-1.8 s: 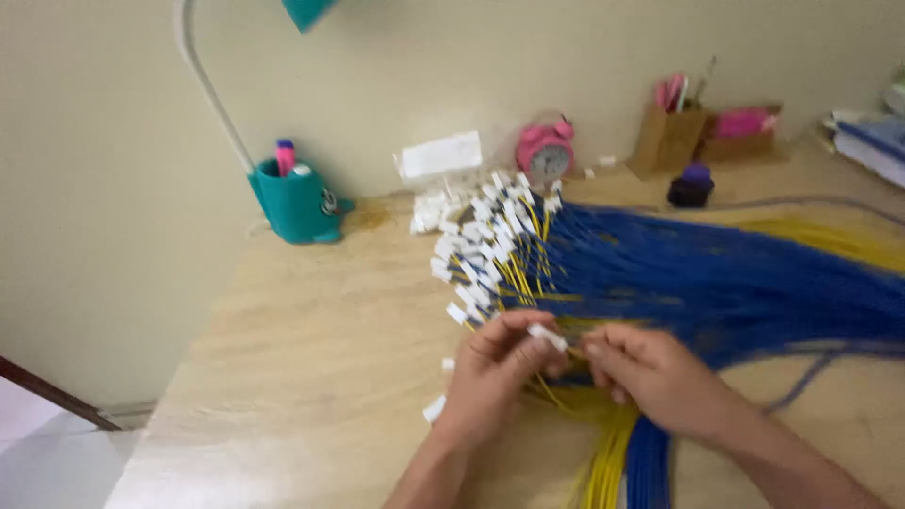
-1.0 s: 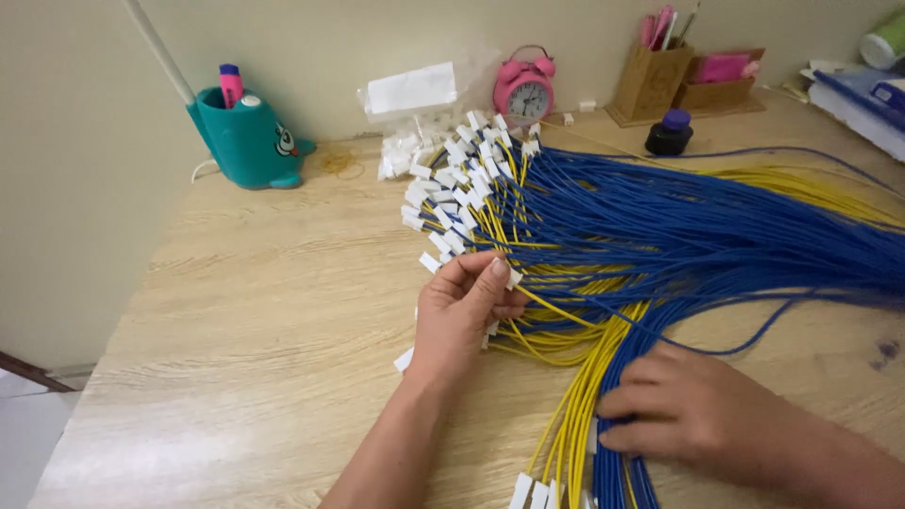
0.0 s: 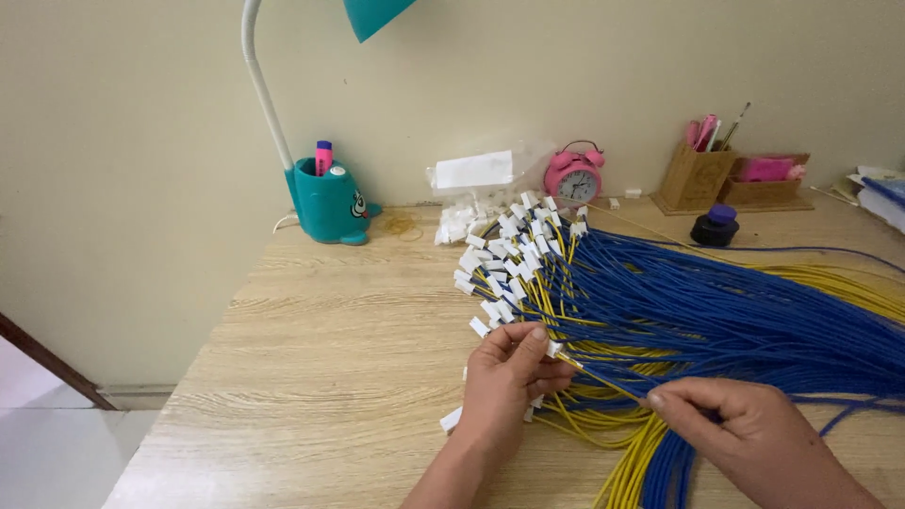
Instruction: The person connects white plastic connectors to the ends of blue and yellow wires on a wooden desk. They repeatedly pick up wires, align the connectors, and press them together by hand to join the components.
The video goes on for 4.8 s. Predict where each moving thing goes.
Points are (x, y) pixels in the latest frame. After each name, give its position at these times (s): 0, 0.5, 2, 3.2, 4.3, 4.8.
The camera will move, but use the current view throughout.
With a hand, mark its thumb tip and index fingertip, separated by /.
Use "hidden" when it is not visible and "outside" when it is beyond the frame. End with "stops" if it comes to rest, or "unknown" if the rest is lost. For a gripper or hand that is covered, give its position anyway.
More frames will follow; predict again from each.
yellow wire with white connector: (571, 362) (573, 364) (570, 366) (549, 360) (553, 370) (553, 370)
blue wire with metal terminal: (622, 385) (617, 383) (584, 369) (566, 362) hidden hidden
yellow wire with white connector: hidden hidden hidden hidden (569, 506) (568, 451)
left hand: (542, 333)/(542, 332) (541, 332)/(541, 331) (541, 340)/(541, 332) (528, 332)/(526, 322) outside (527, 449)/(530, 417)
right hand: (657, 406)/(644, 410) (654, 399)/(636, 409) (605, 382)/(607, 386) (639, 440)/(617, 419) outside outside

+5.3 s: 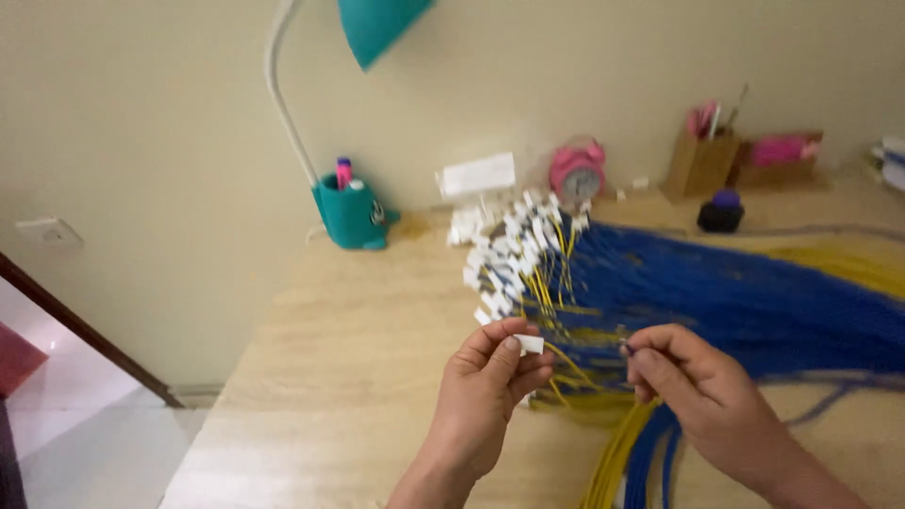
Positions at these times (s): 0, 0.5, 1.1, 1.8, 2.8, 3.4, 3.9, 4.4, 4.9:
yellow wire with white connector: (552, 349) (536, 314) (547, 323) (563, 332) (578, 344) (579, 347) (531, 337) (523, 355) hidden
blue wire with metal terminal: (632, 353) (589, 315) (590, 335) (588, 336) (587, 343) (588, 344) (549, 341) hidden hidden
yellow wire with white connector: hidden hidden hidden hidden hidden hidden hidden (594, 488) (560, 410)
left hand: (515, 340)/(527, 328) (531, 294)/(522, 283) (529, 309)/(520, 293) (538, 309)/(538, 307) (558, 327)/(554, 320) (562, 336)/(550, 329) (510, 307)/(506, 293) (512, 329)/(512, 310) (558, 440)/(558, 399)
right hand: (644, 357)/(628, 354) (605, 328)/(594, 328) (604, 346)/(599, 342) (604, 347)/(600, 348) (601, 352)/(602, 358) (597, 352)/(600, 350) (620, 391)/(607, 384) (593, 474)/(595, 474) (596, 398)/(588, 409)

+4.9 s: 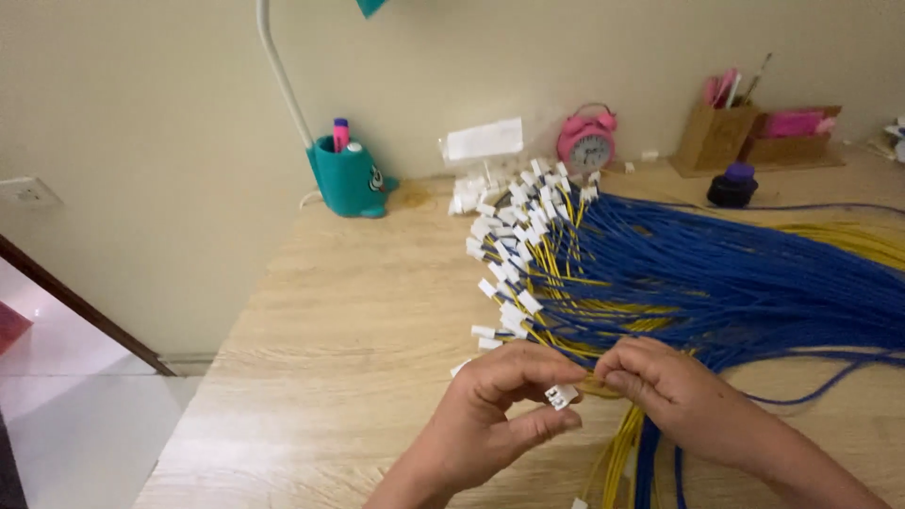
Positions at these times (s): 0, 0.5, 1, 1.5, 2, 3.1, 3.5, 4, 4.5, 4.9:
yellow wire with white connector: (574, 389) (551, 330) (575, 322) (551, 329) (549, 329) (557, 340) (550, 339) (554, 340) (556, 347) (567, 353)
blue wire with metal terminal: hidden hidden hidden hidden outside (678, 336) (569, 335) (572, 346) stops
left hand: (579, 421)/(581, 378) (544, 324)/(538, 305) (532, 282)/(541, 286) (511, 295)/(523, 294) (512, 297)/(522, 294) (522, 302)/(526, 302) (519, 301)/(522, 313) (521, 301)/(527, 310) (528, 305)/(531, 318) (542, 319)/(543, 323)
right hand: (608, 376)/(597, 387) (695, 502)/(674, 502) outside outside outside (693, 357)/(677, 339) (584, 350)/(578, 350) (590, 360)/(590, 375) (594, 354)/(604, 378) (581, 353)/(583, 348)

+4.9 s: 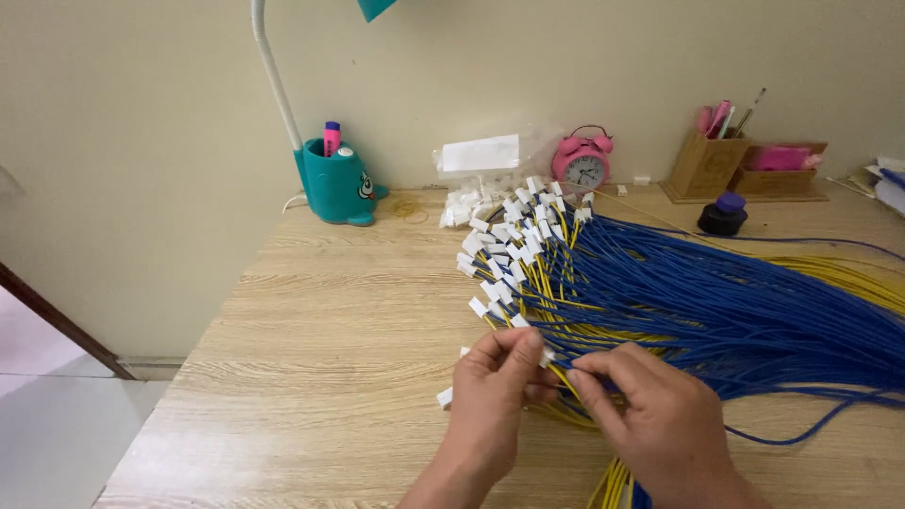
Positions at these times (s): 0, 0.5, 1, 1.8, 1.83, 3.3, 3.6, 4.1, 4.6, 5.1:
yellow wire with white connector: (561, 375) (569, 385) (523, 361) hidden hidden hidden hidden hidden hidden hidden
blue wire with metal terminal: (566, 363) (567, 357) (542, 367) hidden hidden hidden hidden hidden hidden hidden
yellow wire with white connector: hidden hidden (606, 498) (598, 357) (595, 358) (556, 367) (559, 368) (557, 369) (558, 369) (547, 360)
blue wire with metal terminal: hidden hidden hidden hidden hidden (575, 367) (579, 362) (576, 362) (560, 356) (555, 348)
left hand: (536, 338)/(537, 342) (549, 340)/(551, 342) (492, 322)/(499, 316) (553, 342)/(569, 326) (559, 351)/(565, 321) (525, 333)/(526, 337) (526, 332)/(529, 340) (525, 333)/(527, 340) (533, 341)/(536, 340) (537, 339)/(531, 329)
right hand: (577, 375)/(579, 371) (576, 373)/(572, 369) (633, 486)/(602, 490) (592, 390)/(597, 397) (591, 388)/(595, 396) (593, 374)/(588, 378) (592, 365)/(598, 388) (590, 365)/(594, 385) (570, 360)/(578, 375) (572, 371)/(562, 350)

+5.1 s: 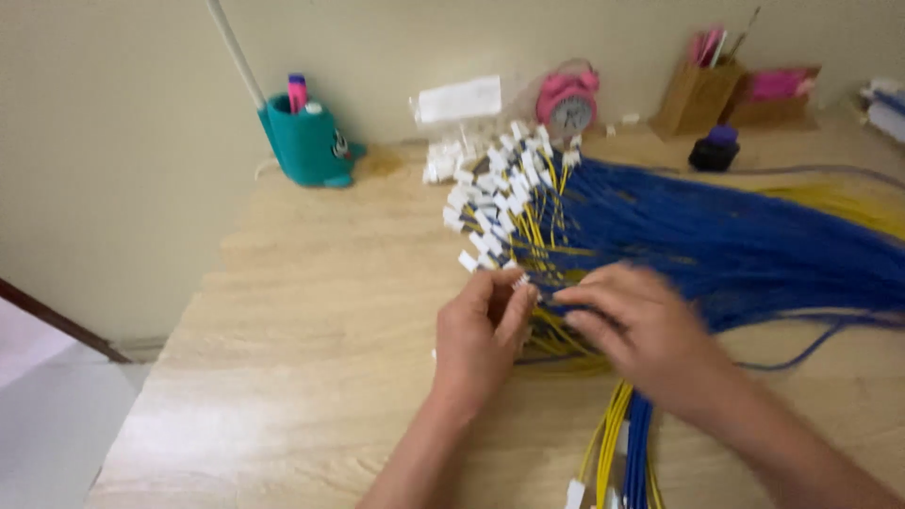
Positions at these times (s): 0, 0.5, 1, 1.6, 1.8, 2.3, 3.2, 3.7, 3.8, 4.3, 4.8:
yellow wire with white connector: hidden (598, 431) (567, 299) (527, 300) (529, 323) (534, 332) (551, 322) stops
blue wire with metal terminal: hidden hidden hidden hidden hidden (647, 484) (568, 317) (573, 319) (573, 319) (567, 318) (565, 319)
left hand: (530, 291)/(524, 281) (582, 333)/(596, 335) (540, 304)/(542, 291) (496, 284)/(502, 264) (508, 278)/(515, 274) (517, 297)/(513, 274) (516, 290)/(515, 291) (514, 290)/(515, 290) stops
right hand: (567, 321)/(556, 301) (606, 452)/(594, 451) (618, 344)/(603, 354) (609, 343)/(589, 347) (673, 418)/(651, 409) (680, 501)/(647, 483) (590, 328)/(581, 334) (590, 326)/(600, 351) (589, 323)/(603, 352) (589, 323)/(589, 342) (585, 320)/(598, 351)

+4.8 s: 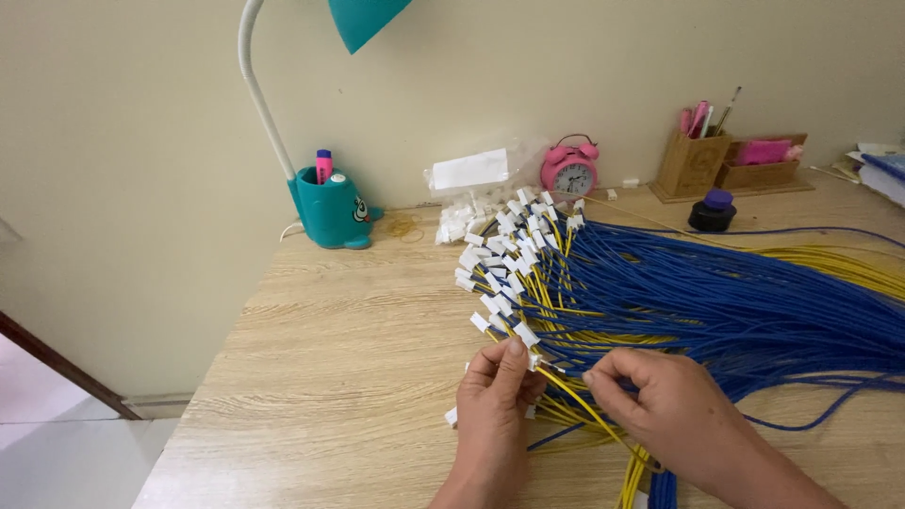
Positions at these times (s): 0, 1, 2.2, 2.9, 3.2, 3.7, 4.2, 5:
yellow wire with white connector: (559, 382) (558, 382) outside (528, 441) (554, 405) (475, 417) hidden hidden
blue wire with metal terminal: (574, 375) (559, 370) (555, 498) (559, 433) hidden hidden hidden hidden
yellow wire with white connector: hidden hidden outside outside (580, 371) (568, 333) (550, 368) (551, 374)
left hand: (518, 344)/(524, 348) (535, 355)/(533, 348) (544, 411)/(574, 401) (543, 496)/(530, 491) (582, 423)/(534, 400) (559, 358)/(567, 344) (528, 338)/(531, 329) (535, 347)/(537, 327)
right hand: (593, 376)/(608, 408) (571, 378)/(581, 393) (605, 488)/(604, 490) (637, 479)/(618, 488) (602, 402)/(600, 416) (598, 385)/(594, 408) (600, 409)/(579, 403) outside

